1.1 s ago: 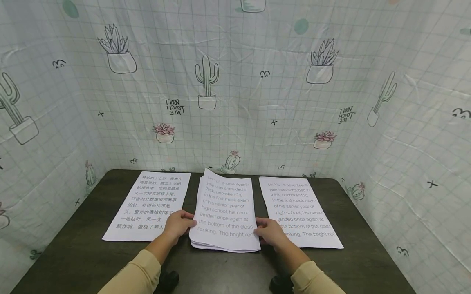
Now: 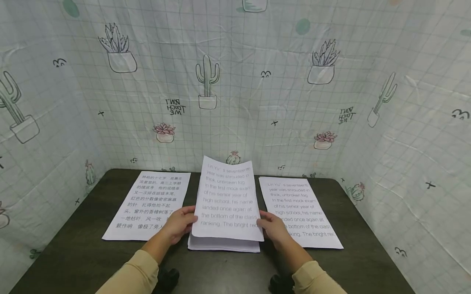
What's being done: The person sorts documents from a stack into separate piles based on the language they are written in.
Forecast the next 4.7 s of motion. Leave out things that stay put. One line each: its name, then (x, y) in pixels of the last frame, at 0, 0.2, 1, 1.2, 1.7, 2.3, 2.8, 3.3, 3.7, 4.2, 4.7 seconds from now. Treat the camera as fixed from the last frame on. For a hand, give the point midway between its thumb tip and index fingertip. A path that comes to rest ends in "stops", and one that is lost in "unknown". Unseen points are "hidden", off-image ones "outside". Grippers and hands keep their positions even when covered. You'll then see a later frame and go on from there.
white sheet with English text: (228, 199) (229, 195) (252, 192) (260, 192) (273, 192) (286, 194) (296, 198) (298, 205) (297, 207) stops
left hand: (206, 212) (206, 211) (229, 205) (237, 204) (249, 205) (263, 208) (277, 212) (280, 217) stops
right hand: (265, 216) (267, 214) (293, 212) (300, 213) (314, 214) (327, 214) (341, 217) (346, 220) (345, 221) stops

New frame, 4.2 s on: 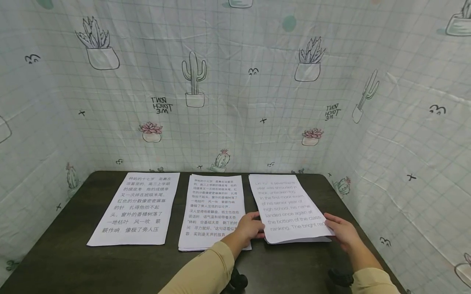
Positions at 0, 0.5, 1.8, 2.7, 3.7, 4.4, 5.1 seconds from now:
left hand: (270, 219) (271, 218) (232, 198) (194, 192) (192, 199) (196, 204) (200, 205)
right hand: (332, 216) (333, 218) (314, 203) (278, 195) (257, 198) (254, 202) (251, 204)

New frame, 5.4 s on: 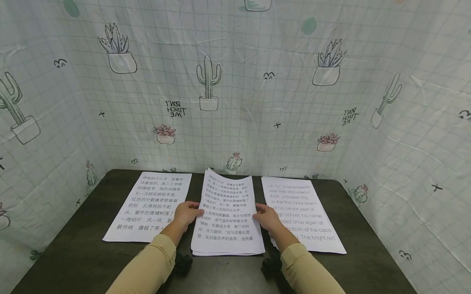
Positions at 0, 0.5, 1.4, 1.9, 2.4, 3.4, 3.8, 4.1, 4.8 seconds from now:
white sheet with small Chinese text: (227, 212) (227, 212) (231, 208) (231, 202) (226, 202) (196, 201) (185, 201) (176, 202) (160, 205)
left hand: (210, 207) (210, 206) (211, 203) (211, 200) (204, 199) (175, 197) (163, 198) (154, 197) (139, 198)
right hand: (263, 210) (263, 210) (267, 207) (268, 205) (263, 202) (236, 198) (225, 199) (216, 199) (200, 201)

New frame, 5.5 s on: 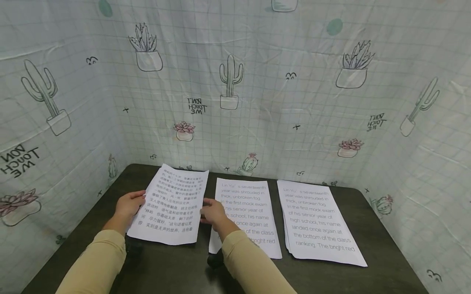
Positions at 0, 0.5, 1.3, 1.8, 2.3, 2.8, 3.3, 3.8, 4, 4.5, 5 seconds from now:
left hand: (154, 196) (154, 196) (176, 194) (200, 198) (218, 203) (226, 206) (222, 211) (221, 222) (222, 223) (221, 221) (223, 216)
right hand: (211, 205) (208, 206) (224, 202) (240, 202) (266, 202) (284, 207) (283, 216) (283, 228) stops

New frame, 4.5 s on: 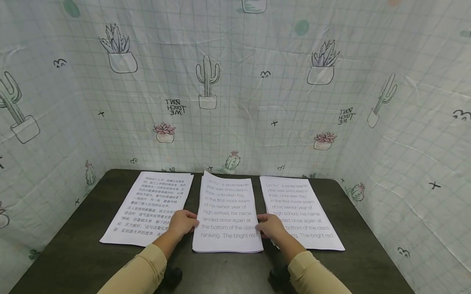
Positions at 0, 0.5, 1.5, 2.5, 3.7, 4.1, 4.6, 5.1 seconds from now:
white sheet with English text: (227, 212) (228, 209) (236, 200) (269, 196) (297, 204) (299, 210) (298, 212) (297, 213)
left hand: (206, 220) (207, 215) (214, 212) (245, 206) (275, 215) (278, 218) (277, 222) (276, 221)
right hand: (265, 221) (265, 220) (276, 212) (310, 210) (342, 217) (345, 219) stops

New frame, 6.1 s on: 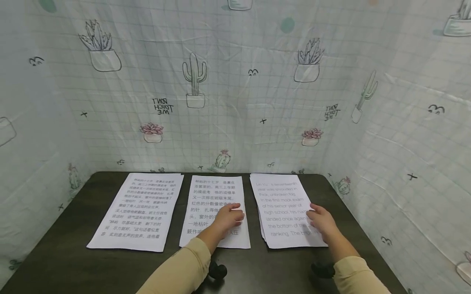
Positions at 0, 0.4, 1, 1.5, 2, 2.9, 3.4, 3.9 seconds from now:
white sheet with large Chinese text: (216, 210) (216, 210) (216, 210) (216, 210) (216, 210) (217, 210) (217, 210) (212, 199)
left hand: (250, 209) (230, 203) (202, 198) (192, 200) (191, 207) (196, 221) (197, 225) (190, 218)
right hand: (317, 208) (304, 204) (282, 199) (265, 202) (261, 210) (257, 224) (256, 227) (252, 218)

